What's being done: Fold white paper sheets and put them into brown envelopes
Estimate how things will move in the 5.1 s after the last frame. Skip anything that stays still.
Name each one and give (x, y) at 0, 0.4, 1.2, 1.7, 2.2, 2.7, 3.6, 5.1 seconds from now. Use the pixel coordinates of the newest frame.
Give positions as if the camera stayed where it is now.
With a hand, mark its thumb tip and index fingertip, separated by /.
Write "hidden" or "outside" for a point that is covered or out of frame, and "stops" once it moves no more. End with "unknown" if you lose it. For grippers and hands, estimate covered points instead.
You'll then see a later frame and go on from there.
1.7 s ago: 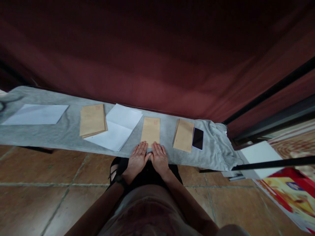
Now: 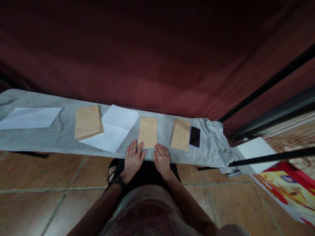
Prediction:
brown envelope: (148, 132) (148, 133) (154, 126) (151, 133) (148, 131) stops
left hand: (144, 152)/(142, 143) (144, 149)/(143, 142) (152, 144)/(150, 147) (146, 143)/(143, 138) (142, 141)/(142, 137) (143, 142)/(143, 136) (153, 132)/(152, 126) (157, 147)/(159, 139)
right hand: (155, 153)/(154, 146) (155, 153)/(154, 146) (150, 149)/(150, 144) (149, 140)/(143, 144) (146, 147)/(142, 150) (148, 145)/(144, 148) (155, 149)/(153, 145) (160, 147)/(157, 148)

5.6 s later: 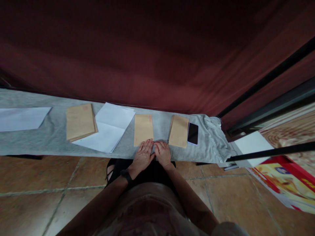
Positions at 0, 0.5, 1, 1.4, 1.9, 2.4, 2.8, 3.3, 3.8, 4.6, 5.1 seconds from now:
left hand: (153, 154)/(154, 143) (151, 154)/(151, 145) (148, 154)/(148, 144) (148, 153)/(148, 144) (148, 153)/(148, 144) (147, 154)/(148, 144) (147, 154)/(148, 144) (147, 154)/(148, 145) (146, 152)/(145, 143) (145, 150)/(143, 139) (146, 151)/(146, 141)
right hand: (156, 146)/(153, 144) (151, 149)/(149, 143) (150, 148)/(148, 142) (149, 138)/(148, 132) (148, 132)/(149, 126) (147, 142)/(149, 135) (148, 148)/(147, 143) (150, 151)/(148, 145) (153, 150)/(151, 144) (154, 150)/(151, 144) (154, 144)/(153, 140)

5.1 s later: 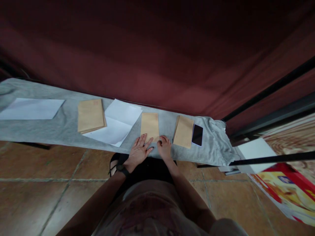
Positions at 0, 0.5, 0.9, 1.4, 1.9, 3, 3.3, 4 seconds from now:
brown envelope: (150, 127) (149, 126) (149, 126) (158, 128) (185, 127) (184, 131) stops
white paper sheet: (116, 122) (116, 122) (116, 122) (116, 122) (116, 122) (116, 122) (116, 122) (124, 122)
left hand: (151, 148)/(152, 139) (152, 148)/(151, 138) (152, 148)/(151, 137) (152, 148)/(149, 137) (152, 148)/(150, 137) (126, 143)/(120, 133) (113, 142)/(114, 140) (129, 137)/(130, 135)
right hand: (159, 142)/(158, 138) (157, 140)/(157, 138) (154, 138)/(153, 139) (162, 138)/(163, 141) (189, 137)/(191, 142) (167, 145)/(165, 139) stops

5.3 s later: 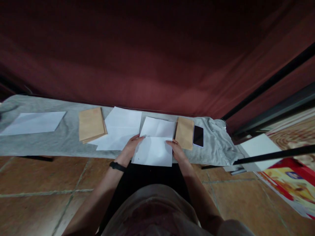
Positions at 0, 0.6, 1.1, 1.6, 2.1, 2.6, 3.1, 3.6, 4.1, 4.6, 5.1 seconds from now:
white paper sheet: (155, 139) (154, 139) (156, 120) (155, 139) stops
left hand: (144, 137)/(141, 136) (141, 130)/(138, 131) (141, 133)/(140, 132) (143, 144)/(142, 143) (149, 147)/(151, 139) (151, 141)/(149, 133) (149, 140)/(144, 132) (158, 140)/(155, 133) (151, 137)/(147, 130) stops
right hand: (166, 142)/(166, 141) (169, 133)/(169, 133) (173, 134)/(171, 132) (170, 147)/(169, 143) (154, 147)/(153, 140) (155, 140)/(155, 133) (155, 139)/(157, 132) (157, 140)/(157, 132) (157, 137)/(161, 131) (159, 138)/(164, 131) (158, 146)/(163, 138)

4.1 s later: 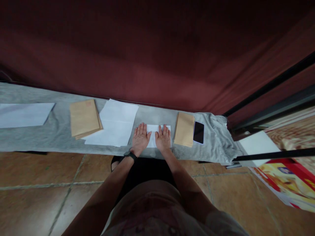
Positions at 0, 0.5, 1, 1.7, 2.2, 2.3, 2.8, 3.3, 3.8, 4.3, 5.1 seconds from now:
left hand: (150, 133)/(145, 125) (150, 133)/(145, 125) (150, 133)/(145, 125) (150, 134)/(145, 125) (150, 134)/(145, 125) (150, 134)/(145, 125) (150, 134)/(145, 125) (152, 134)/(149, 128) (158, 140)/(158, 132) (153, 136)/(151, 127) (149, 142)/(148, 133)
right hand: (156, 133)/(160, 126) (158, 134)/(164, 127) (158, 143)/(162, 134) (156, 135)/(159, 127) (156, 133)/(157, 125) (155, 135)/(156, 128) (155, 144)/(153, 137) stops

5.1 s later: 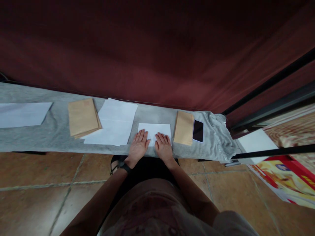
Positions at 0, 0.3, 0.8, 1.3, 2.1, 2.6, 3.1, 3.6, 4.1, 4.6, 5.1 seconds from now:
white paper sheet: (154, 135) (154, 135) (154, 134) (155, 135) (154, 135) (155, 135) (154, 134) (154, 135) (154, 135) (155, 135) (161, 123)
right hand: (156, 142)/(155, 135) (156, 142)/(156, 135) (156, 142)/(156, 135) (156, 142)/(156, 136) (156, 142)/(156, 135) (156, 142)/(155, 134) (153, 135)/(153, 128) (154, 134)/(155, 127) (155, 144)/(155, 136) (154, 146)/(155, 137) (161, 132)/(157, 128)

